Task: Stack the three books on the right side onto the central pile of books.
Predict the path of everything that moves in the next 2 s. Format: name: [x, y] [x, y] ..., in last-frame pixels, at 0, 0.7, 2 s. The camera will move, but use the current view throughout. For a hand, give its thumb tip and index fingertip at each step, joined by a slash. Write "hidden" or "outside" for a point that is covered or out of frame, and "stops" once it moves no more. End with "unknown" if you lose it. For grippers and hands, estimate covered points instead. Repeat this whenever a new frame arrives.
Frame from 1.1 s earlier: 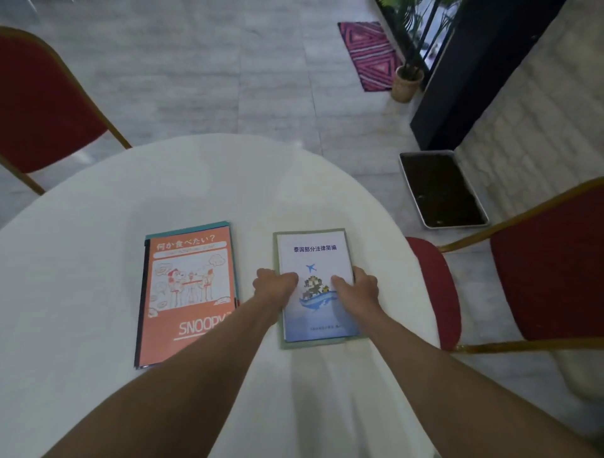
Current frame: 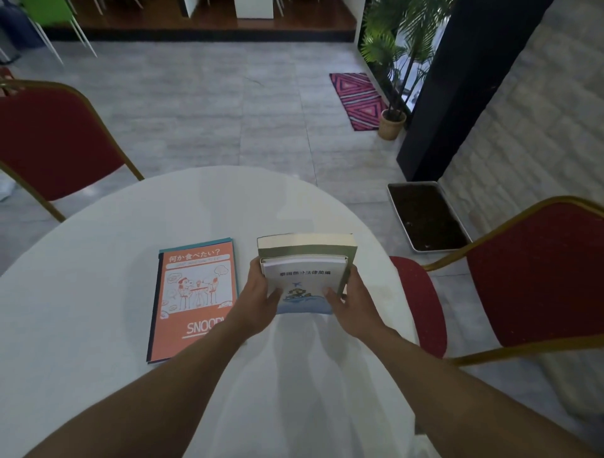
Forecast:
stack of books with blue-and-white top cover: [307, 274] [306, 275] [194, 293]
left hand: [280, 286]/[275, 254] [279, 288]/[274, 256] [161, 292]/[159, 286]
right hand: [324, 287]/[333, 261] [326, 289]/[330, 262] [214, 283]/[224, 285]

